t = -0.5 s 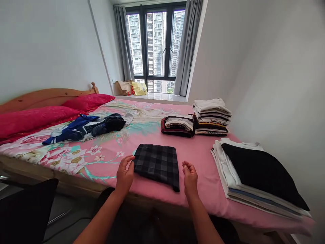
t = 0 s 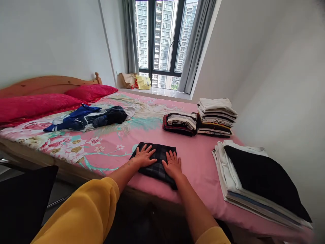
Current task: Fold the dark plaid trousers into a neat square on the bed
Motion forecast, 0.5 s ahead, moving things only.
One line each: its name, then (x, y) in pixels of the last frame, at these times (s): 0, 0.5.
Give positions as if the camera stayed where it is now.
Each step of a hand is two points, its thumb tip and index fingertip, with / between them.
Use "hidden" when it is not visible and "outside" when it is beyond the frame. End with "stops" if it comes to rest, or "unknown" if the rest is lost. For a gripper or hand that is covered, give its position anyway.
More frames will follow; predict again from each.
right hand: (163, 161)/(167, 152) (157, 150)/(157, 143)

